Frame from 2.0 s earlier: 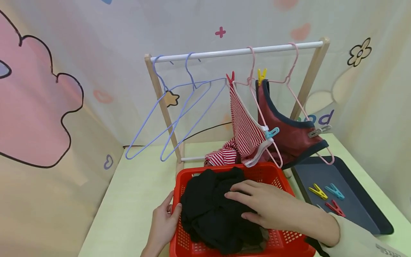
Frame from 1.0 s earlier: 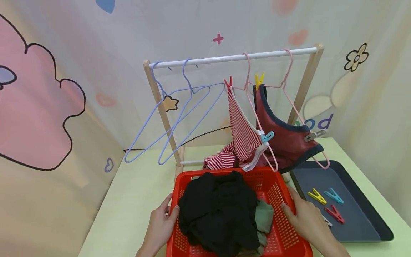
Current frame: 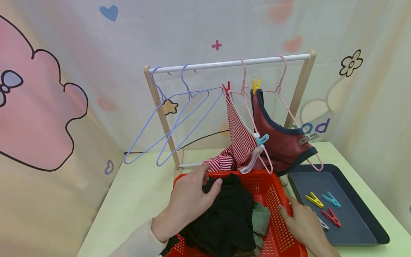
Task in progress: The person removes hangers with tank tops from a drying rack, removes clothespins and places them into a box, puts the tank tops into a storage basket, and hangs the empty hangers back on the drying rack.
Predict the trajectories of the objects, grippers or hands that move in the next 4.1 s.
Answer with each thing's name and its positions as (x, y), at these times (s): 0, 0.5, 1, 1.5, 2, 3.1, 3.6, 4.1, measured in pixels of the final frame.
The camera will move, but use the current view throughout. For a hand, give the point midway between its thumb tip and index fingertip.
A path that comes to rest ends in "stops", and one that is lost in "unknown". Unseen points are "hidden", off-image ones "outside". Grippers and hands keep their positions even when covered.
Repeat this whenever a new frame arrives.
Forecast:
pink wire hanger: (247, 120) (247, 120) (246, 118) (228, 113) (216, 113) (206, 107) (198, 119) (205, 144)
red and white striped tank top: (239, 143) (239, 143) (234, 128) (233, 135) (225, 138) (219, 132) (215, 140) (217, 155)
red clothespin: (227, 88) (227, 88) (226, 87) (225, 86) (230, 86) (227, 74) (229, 84) (249, 114)
light blue clothespin: (262, 140) (262, 140) (261, 140) (226, 142) (198, 141) (182, 139) (162, 158) (156, 170)
left hand: (218, 171) (249, 151) (259, 140) (229, 138) (206, 148) (192, 147) (176, 163) (167, 178)

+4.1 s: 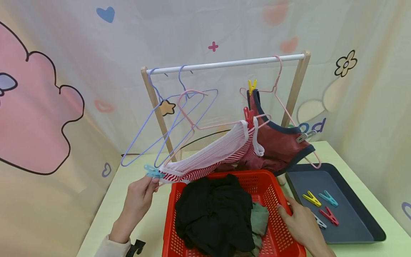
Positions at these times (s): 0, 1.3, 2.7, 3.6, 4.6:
pink wire hanger: (203, 145) (221, 183) stops
red and white striped tank top: (215, 156) (223, 181) stops
red clothespin: (247, 115) (266, 185) (266, 185) (266, 184) (314, 187)
light blue clothespin: (153, 172) (170, 191) (172, 195) stops
left hand: (165, 179) (175, 195) (176, 198) stops
right hand: (276, 197) (278, 201) (265, 178) (267, 177) (305, 184)

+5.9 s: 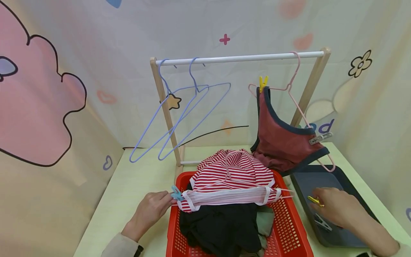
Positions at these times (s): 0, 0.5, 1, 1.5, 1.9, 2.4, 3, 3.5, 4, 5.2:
pink wire hanger: (228, 185) (228, 184) (229, 178) (230, 184) (230, 184) (231, 183) (230, 183) (284, 192) (227, 183) (227, 183)
red and white striped tank top: (231, 181) (231, 179) (231, 174) (235, 177) (234, 177) (235, 178) (235, 177) (246, 169) (226, 180) (229, 179)
light blue clothespin: (177, 193) (177, 194) (178, 194) (177, 193) (177, 193) (175, 191) (175, 188) (191, 178) (256, 170) (330, 183)
right hand: (306, 199) (257, 199) (214, 201) (184, 191) (179, 190) (177, 190) (177, 183) (190, 177) (253, 166) (321, 179)

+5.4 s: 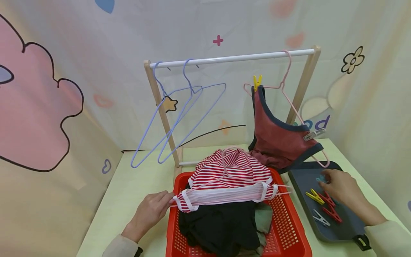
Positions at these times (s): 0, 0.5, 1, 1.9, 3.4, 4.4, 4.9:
pink wire hanger: (225, 183) (226, 183) (225, 183) (224, 184) (220, 185) (215, 186) (211, 184)
light blue clothespin: (321, 180) (315, 186) (315, 187) (318, 190) stops
left hand: (180, 195) (180, 196) (180, 195) (178, 192) (166, 197) (160, 198) (160, 199)
right hand: (314, 176) (310, 180) (297, 178) (264, 186) (267, 188) (281, 187) (281, 184)

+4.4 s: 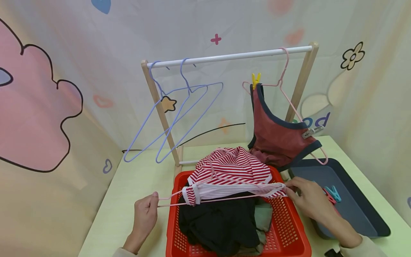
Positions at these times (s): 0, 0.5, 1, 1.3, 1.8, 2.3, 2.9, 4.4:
pink wire hanger: (215, 184) (210, 182) (210, 183) (214, 185) (226, 186) (223, 186) (226, 187) (229, 186)
left hand: (160, 197) (160, 198) (161, 197) (163, 196) (172, 195) (171, 187) (186, 188) (185, 187)
right hand: (281, 185) (281, 182) (273, 198) (283, 188) (280, 186) (283, 188) (283, 191) (289, 191)

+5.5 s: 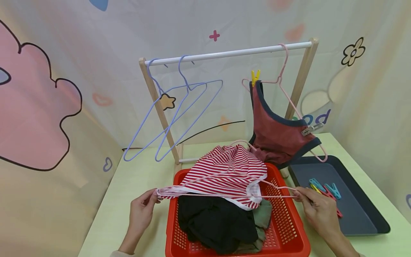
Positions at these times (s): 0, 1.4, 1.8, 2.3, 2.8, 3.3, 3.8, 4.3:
pink wire hanger: (231, 181) (230, 184) (230, 187) (223, 183) (212, 167) (203, 139) (206, 114) (210, 96)
left hand: (165, 186) (181, 190) (185, 198) (179, 198) (170, 193) (174, 179) (181, 161) (192, 143)
right hand: (292, 187) (291, 187) (291, 187) (282, 189) stops

